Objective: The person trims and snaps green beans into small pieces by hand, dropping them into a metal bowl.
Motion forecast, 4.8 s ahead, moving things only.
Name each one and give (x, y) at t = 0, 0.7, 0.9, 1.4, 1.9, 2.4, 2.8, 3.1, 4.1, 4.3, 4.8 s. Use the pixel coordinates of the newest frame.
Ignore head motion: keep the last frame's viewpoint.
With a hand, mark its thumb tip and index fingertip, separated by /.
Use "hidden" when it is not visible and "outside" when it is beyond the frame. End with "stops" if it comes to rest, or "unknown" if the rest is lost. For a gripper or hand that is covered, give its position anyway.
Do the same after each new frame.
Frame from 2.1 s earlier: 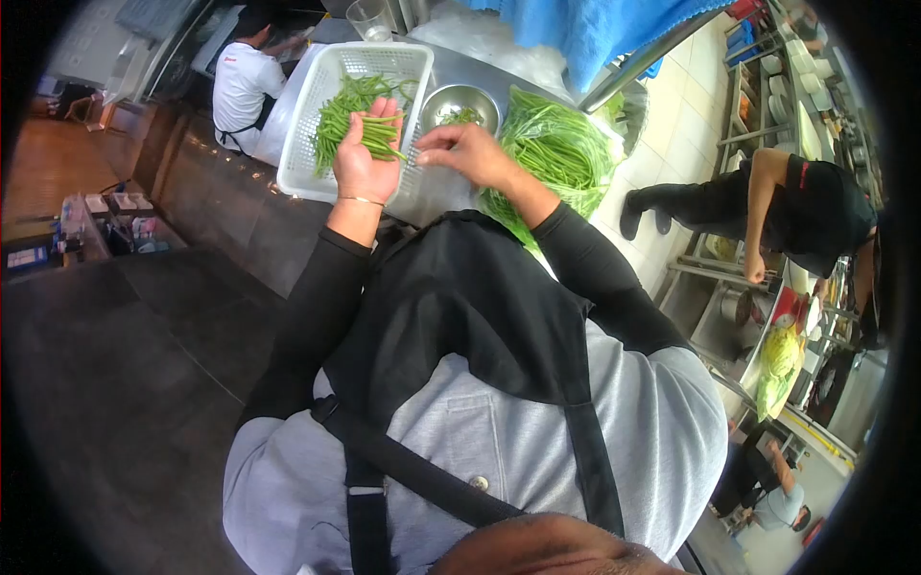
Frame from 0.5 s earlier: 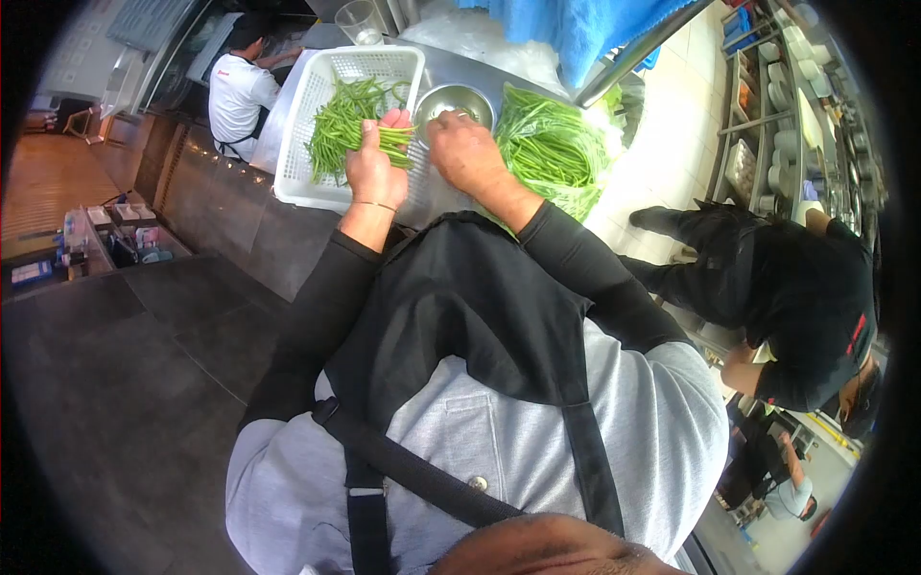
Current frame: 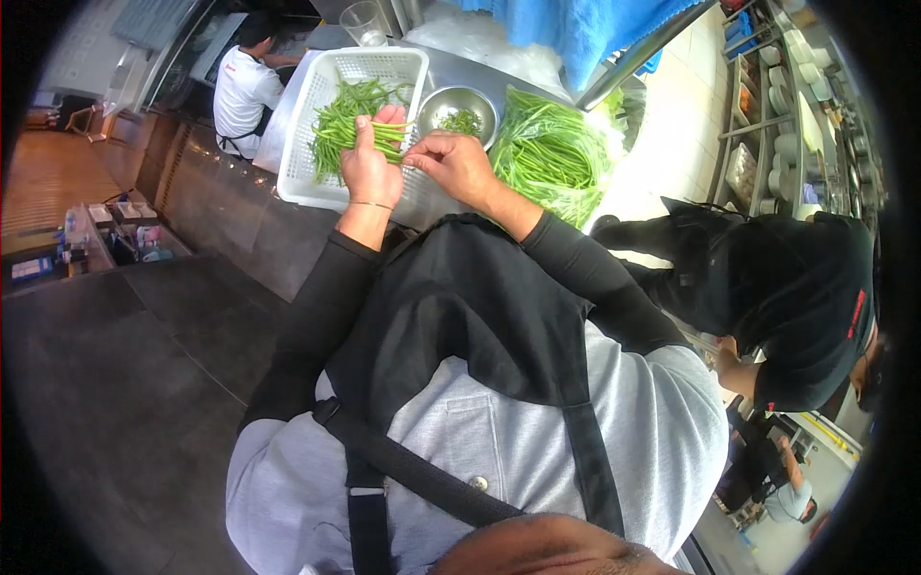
bunch of green beans: (383, 138) (374, 143) (380, 144) (394, 143) (380, 142) (389, 145) (393, 149) (392, 150) (346, 137) hidden hidden
left hand: (357, 118)/(377, 115) (345, 122)/(364, 120) (351, 122)/(370, 119) (370, 119)/(389, 121) (355, 118)/(373, 116) (365, 122)/(382, 120) (369, 129)/(387, 127) (368, 131)/(388, 128) (360, 124)/(367, 114) (334, 111)/(315, 106) (404, 193)/(394, 172)
right hand: (409, 165)/(410, 156) (428, 153)/(425, 134) (409, 177)/(407, 159) (430, 170)/(421, 162) (407, 158)/(413, 156) (412, 157)/(412, 154) (422, 165)/(412, 155) (420, 167)/(411, 156) (511, 130)/(503, 136) (568, 118)/(564, 123) (539, 195)/(535, 163)

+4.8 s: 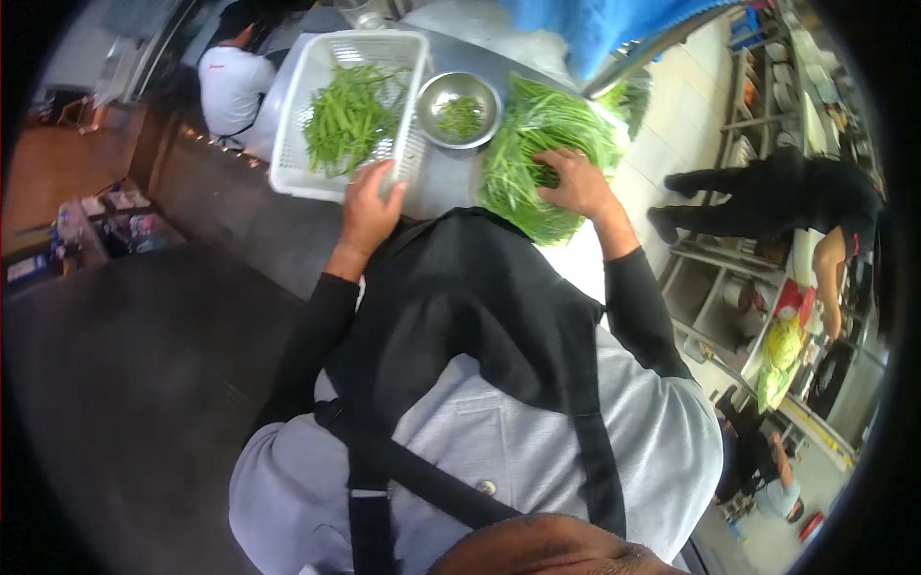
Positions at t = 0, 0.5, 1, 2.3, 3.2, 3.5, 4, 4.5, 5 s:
bunch of green beans: hidden hidden (544, 138) (593, 100) (535, 112) (507, 106) (517, 110) (488, 109) (467, 121)
left hand: (402, 184)/(392, 162) (404, 192)/(395, 163) (402, 194)/(395, 164) (573, 168)/(557, 75) (508, 88)/(520, 97) (492, 89)/(514, 98) (536, 139)/(532, 135) (511, 103)/(514, 113) (473, 79)/(471, 91)
right hand: (543, 188)/(539, 154) (538, 173)/(539, 153) (542, 150)/(552, 139) (604, 71)/(588, 58) (548, 76)/(539, 77) (512, 86)/(511, 83) (534, 93)/(519, 89) (496, 155)/(507, 134) (516, 148)/(520, 149)

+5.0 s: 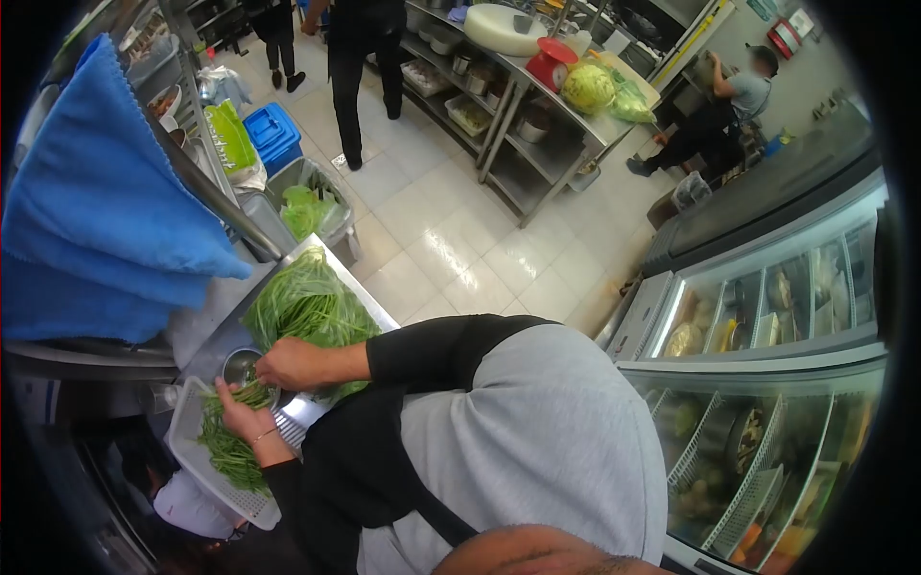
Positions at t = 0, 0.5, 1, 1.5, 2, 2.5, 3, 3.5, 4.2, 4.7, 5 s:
bunch of green beans: (250, 394) (254, 406) (254, 444) (237, 471) (238, 466) (241, 460) (251, 457) (259, 449) stops
left hand: (220, 378)/(230, 380) (268, 399)/(263, 394) (262, 431)/(257, 432) (217, 462)/(219, 461) (217, 462)/(220, 461) (219, 453)/(220, 449) (238, 438)/(243, 438) (255, 431)/(261, 431) (259, 428)/(266, 430) (268, 429)/(274, 433) (267, 429)/(272, 432)
right hand: (269, 381)/(273, 376) (269, 388)/(270, 383) (255, 425)/(255, 419) (250, 442)/(255, 440) (254, 438)/(257, 439) (244, 423)/(246, 422) (223, 415)/(211, 405) (240, 397)/(234, 391) (251, 402)/(242, 399) (242, 421)/(241, 421) (244, 391)/(236, 385)

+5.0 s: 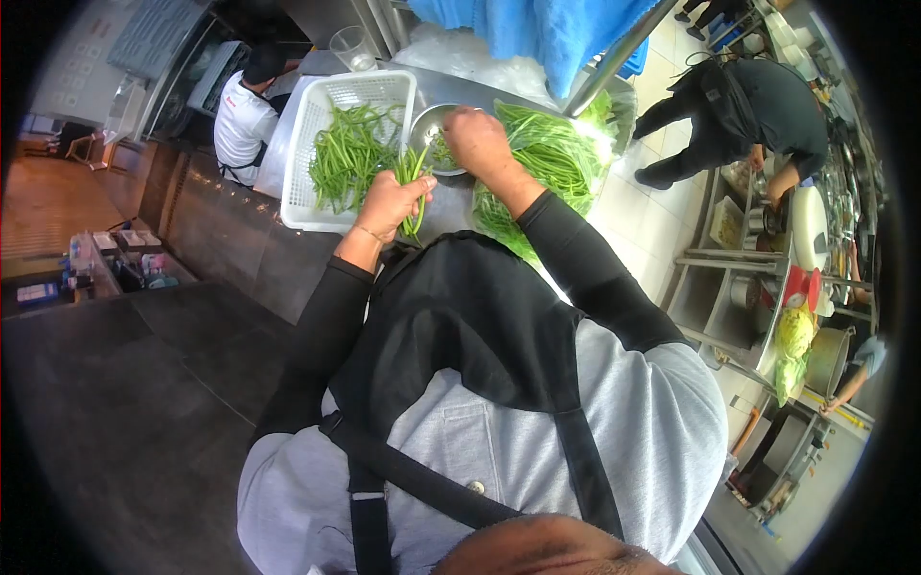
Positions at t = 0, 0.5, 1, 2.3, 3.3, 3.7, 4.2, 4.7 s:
bunch of green beans: (412, 184) (413, 183) (414, 183) (419, 186) (411, 190) (417, 188) (419, 184) (395, 173)
left hand: (432, 182)/(431, 189) (437, 181)/(435, 185) (438, 183)/(435, 188) (437, 188)/(434, 192) (436, 186)/(435, 185) (441, 187)/(438, 190) (441, 180)/(442, 176) (388, 145)/(391, 139)
right hand: (450, 139)/(451, 128) (434, 163)/(432, 160) (458, 144)/(450, 132) (435, 153)/(430, 143) (433, 171)/(426, 160) (432, 167)/(431, 163) (440, 131)/(430, 116) (433, 162)/(435, 163)

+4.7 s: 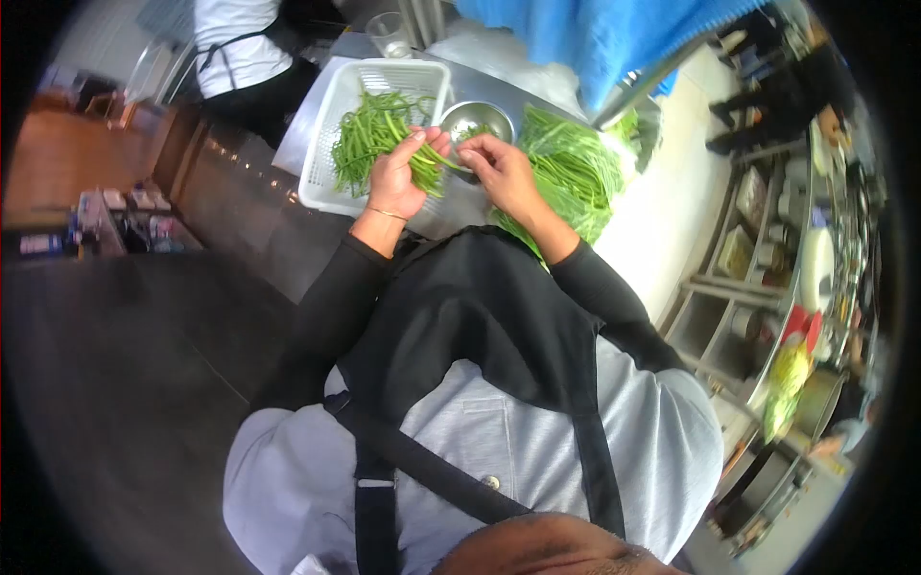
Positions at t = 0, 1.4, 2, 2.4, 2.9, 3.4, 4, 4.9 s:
bunch of green beans: (422, 164) (368, 140) (352, 160) (347, 164) (347, 161) (459, 193) (451, 179) (415, 155)
left hand: (418, 135)/(422, 130) (367, 122)/(373, 120) (347, 140)/(353, 137) (342, 143)/(350, 140) (333, 137)/(339, 127) (451, 171)/(451, 163) (428, 153)/(431, 139) (396, 127)/(409, 121)
right hand: (462, 158)/(464, 159) (425, 143)/(420, 142) (381, 159)/(380, 144) (442, 146)/(455, 147) (385, 173)/(388, 165) (506, 183)/(513, 180) (487, 198)/(488, 200) (440, 176)/(450, 170)

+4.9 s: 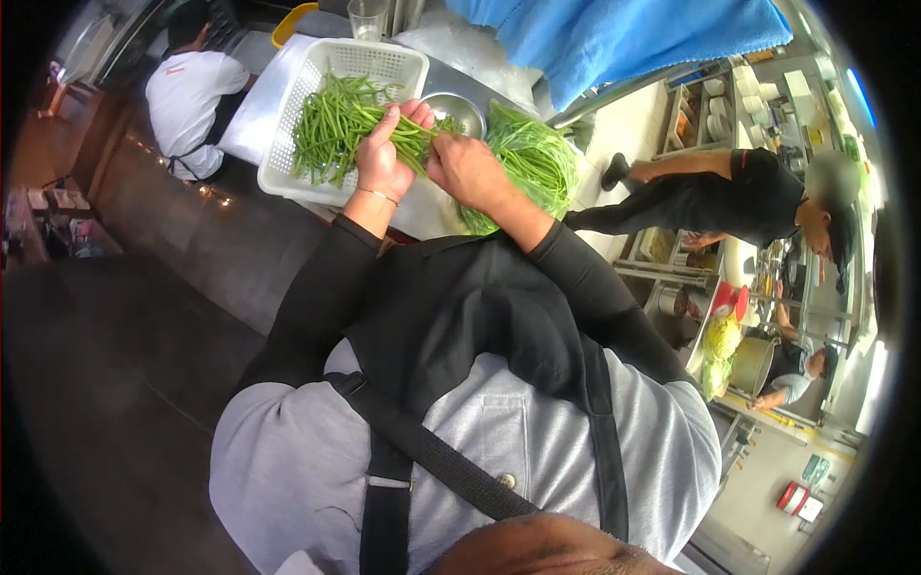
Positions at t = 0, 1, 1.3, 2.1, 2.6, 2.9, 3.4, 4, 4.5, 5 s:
bunch of green beans: (409, 139) (399, 123) (399, 98) (392, 101) (395, 111) (393, 108) (399, 116) (407, 118) (397, 114) (392, 113)
left hand: (394, 109)/(404, 105) (378, 90)/(400, 88) (401, 79)/(408, 76) (392, 84)/(397, 82) (374, 82)/(395, 76) (370, 78)/(390, 75) (372, 90)/(388, 89) (393, 94)/(405, 98) (363, 89)/(382, 89) (360, 84)/(386, 87)
right hand: (433, 162)/(442, 157) (445, 139)/(447, 122) (434, 127)/(442, 123) (435, 125)/(442, 129) (439, 112)/(436, 118) (432, 138)/(435, 129) (463, 130)/(465, 121) (431, 141)/(433, 137) (425, 138)/(433, 135) (443, 124)/(448, 114)

